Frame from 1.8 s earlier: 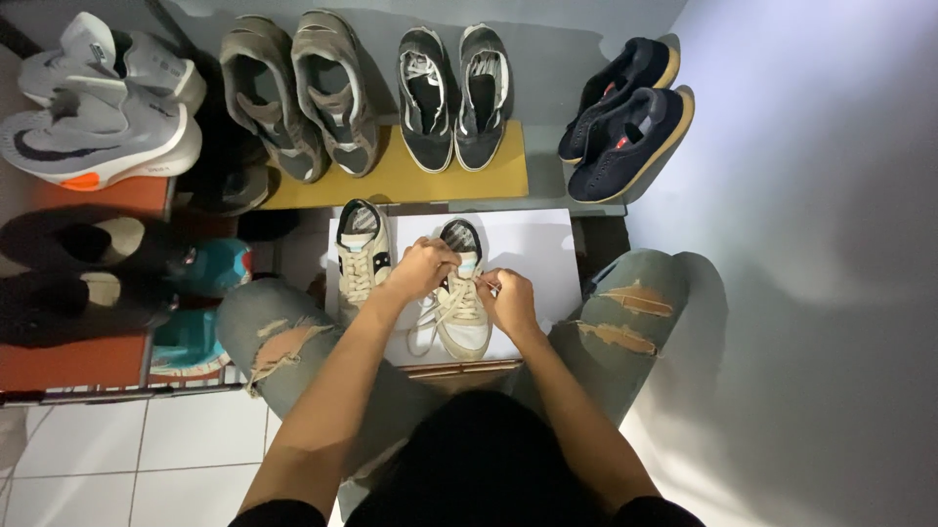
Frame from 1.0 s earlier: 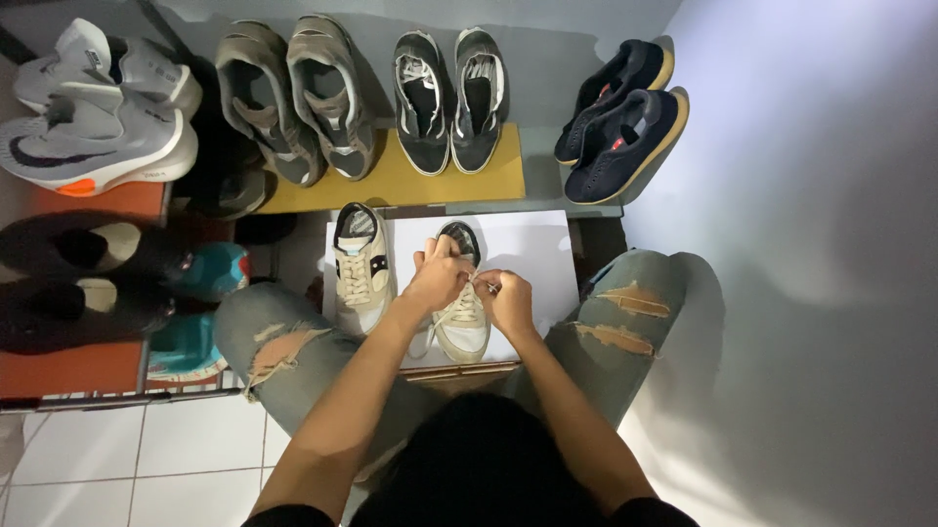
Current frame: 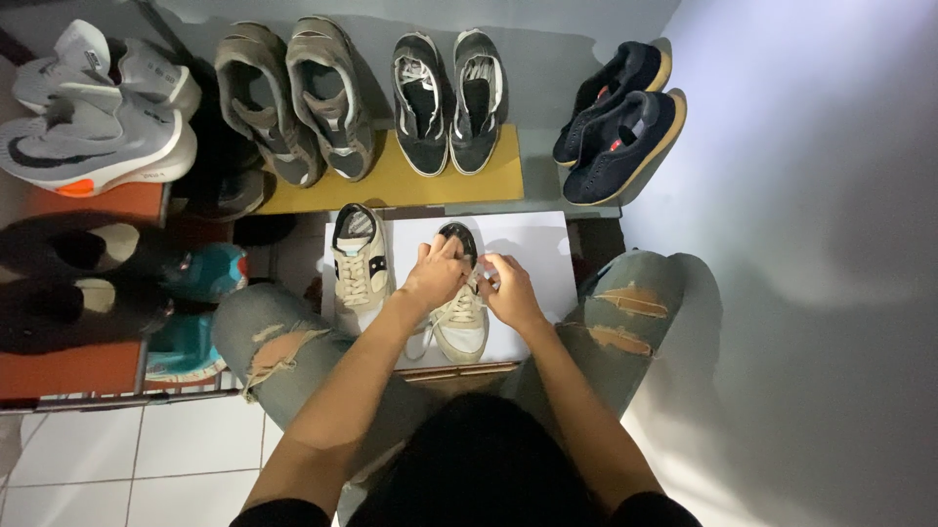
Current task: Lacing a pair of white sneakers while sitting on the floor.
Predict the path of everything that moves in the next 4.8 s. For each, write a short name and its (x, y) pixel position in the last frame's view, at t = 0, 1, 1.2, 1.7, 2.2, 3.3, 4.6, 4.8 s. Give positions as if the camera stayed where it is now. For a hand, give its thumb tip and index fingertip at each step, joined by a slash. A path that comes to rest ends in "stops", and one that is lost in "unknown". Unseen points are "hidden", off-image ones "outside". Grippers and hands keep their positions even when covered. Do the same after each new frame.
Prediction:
white shoelace: (462, 296) (452, 290) (450, 288) (455, 295) (457, 296) (439, 290) stops
left hand: (463, 280)/(463, 276) (439, 266)/(440, 262) (435, 269)/(436, 267) (455, 275)/(458, 275) (462, 283)/(458, 276) (427, 271)/(426, 267) stops
right hand: (482, 274)/(483, 260) (471, 277)/(467, 274) (471, 276)/(469, 272) (475, 273)/(472, 277) (474, 273)/(476, 277) (475, 293)/(469, 277) (468, 285)/(485, 284) (467, 286)/(482, 279)

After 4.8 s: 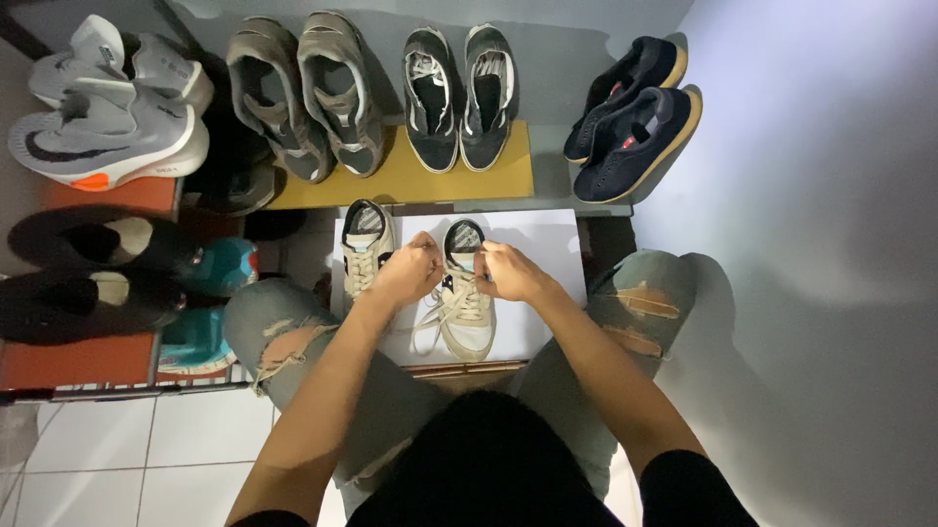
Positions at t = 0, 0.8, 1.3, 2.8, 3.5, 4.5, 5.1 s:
white shoelace: (446, 288) (443, 286) (441, 285) (451, 288) (446, 282) (428, 252) (409, 243)
left hand: (439, 269)/(436, 267) (431, 268)/(428, 268) (423, 273)/(421, 273) (450, 263)/(448, 264) (434, 262)/(429, 263) (379, 246)/(388, 247) (325, 212)/(326, 219)
right hand: (474, 284)/(489, 277) (477, 277)/(477, 272) (477, 276)/(479, 276) (476, 268)/(480, 266) (491, 276)/(492, 267) stops

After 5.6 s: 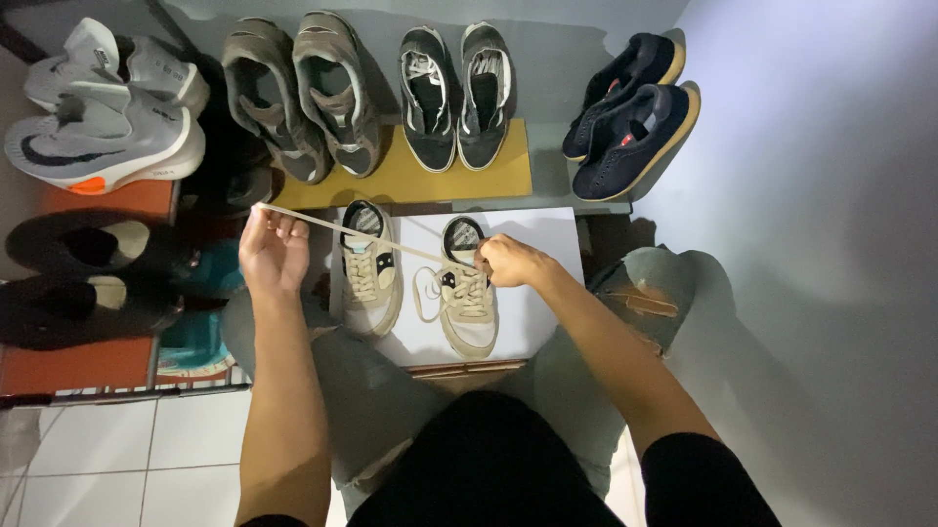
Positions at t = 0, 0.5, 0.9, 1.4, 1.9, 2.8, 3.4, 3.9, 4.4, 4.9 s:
white shoelace: (388, 243) (384, 243) (426, 276) (462, 287) (464, 287) (446, 274) stops
left hand: (258, 206)/(267, 210) (241, 203)/(249, 208) (384, 218)/(386, 212) (466, 272)/(461, 269) (456, 274)/(459, 267) (419, 266)/(419, 263) (408, 258)/(410, 252) (425, 259)/(425, 253) (420, 265)/(419, 266) (419, 263)/(415, 263)

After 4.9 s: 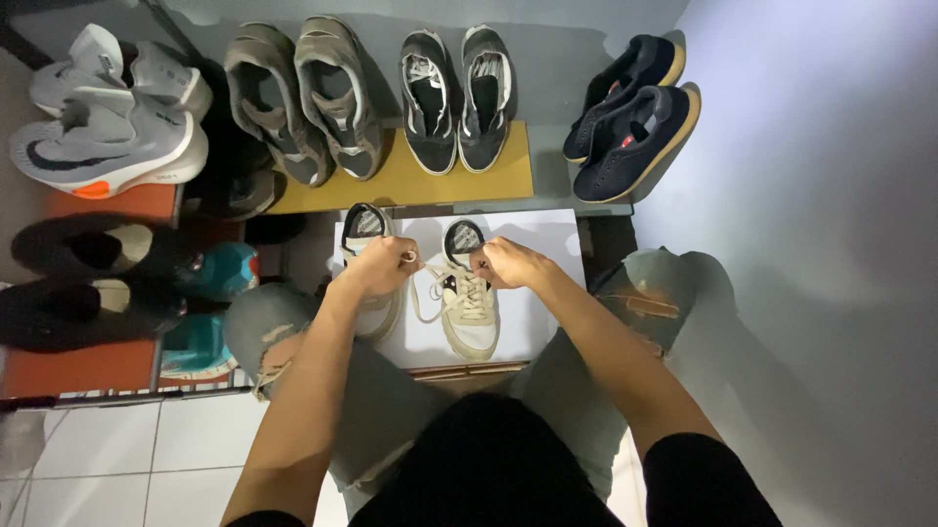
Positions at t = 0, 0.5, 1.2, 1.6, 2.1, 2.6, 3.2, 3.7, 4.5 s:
left hand: (419, 265)/(415, 265) (433, 267)/(430, 267) (444, 281)/(443, 282) (435, 260)/(440, 259) (426, 253)/(429, 253) (409, 262)/(408, 263) (424, 262)/(422, 261) (401, 252)/(402, 259) (376, 233)/(376, 246)
right hand: (470, 281)/(483, 267) (461, 269)/(457, 263) (460, 279)/(459, 278) (474, 281)/(460, 275) (469, 284)/(460, 278) (467, 272)/(456, 266) (440, 261)/(442, 264) (471, 263)/(467, 270) (497, 268)/(500, 285)

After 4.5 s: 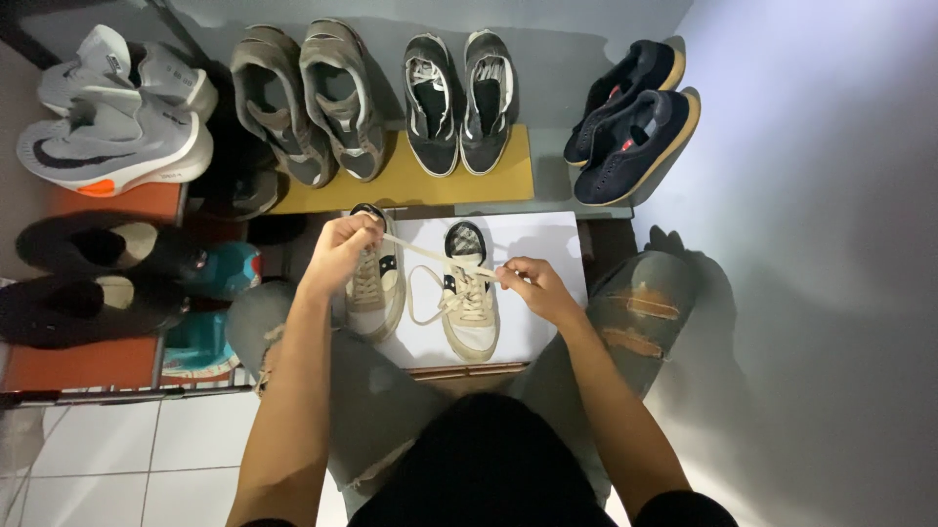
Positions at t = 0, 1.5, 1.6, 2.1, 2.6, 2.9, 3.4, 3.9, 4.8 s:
white shoelace: (440, 258) (492, 264) (493, 265) (494, 269) (485, 265) (441, 271) (433, 286) (429, 277) (421, 278)
left hand: (380, 234)/(380, 247) (423, 257)/(417, 272) (429, 263)/(421, 276) (423, 279)/(421, 278) (413, 276)/(408, 275) (433, 280)/(434, 278) (440, 278)/(435, 272) (442, 283)/(440, 280) (450, 284)/(450, 287)
right hand: (499, 270)/(502, 287) (573, 257)/(581, 273) (579, 256)/(587, 274) (591, 255)/(592, 272) (552, 240)/(550, 257) (451, 226)/(452, 245) (354, 232)/(359, 242) (312, 278)/(320, 277) (467, 268)/(464, 268)

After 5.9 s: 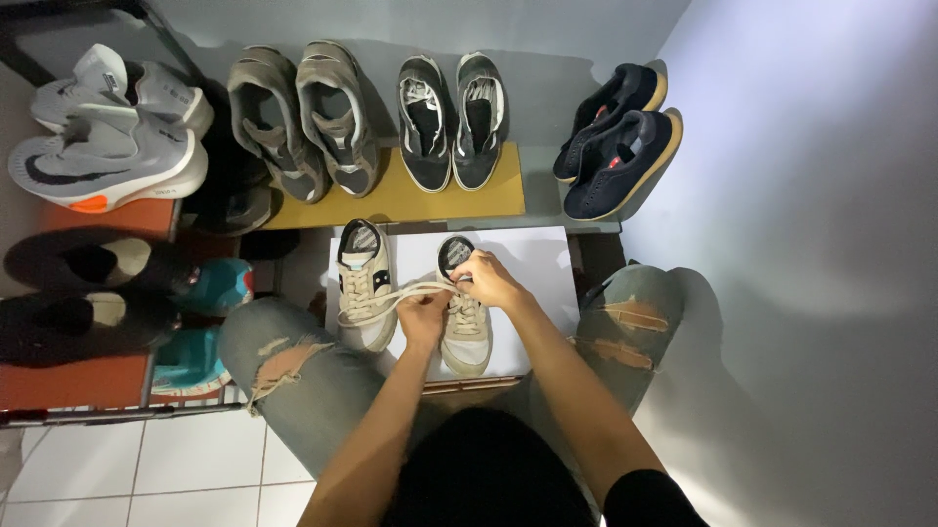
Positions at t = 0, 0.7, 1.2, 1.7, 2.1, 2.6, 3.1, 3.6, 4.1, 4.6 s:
white shoelace: (415, 290) (455, 303) (452, 311) (454, 307) (454, 306) (457, 300) (459, 298) (466, 285) (475, 275) (482, 270)
left hand: (450, 290)/(448, 291) (453, 287)/(450, 272) (453, 289)/(452, 280) stops
right hand: (457, 285)/(453, 281) (458, 287)/(455, 283) (459, 286)/(460, 282) (460, 284)/(460, 284) (462, 283)/(465, 279) (475, 278)/(469, 283) (472, 277)/(471, 276) (494, 272)/(489, 273) (522, 258)/(520, 258) (542, 247)/(539, 247)

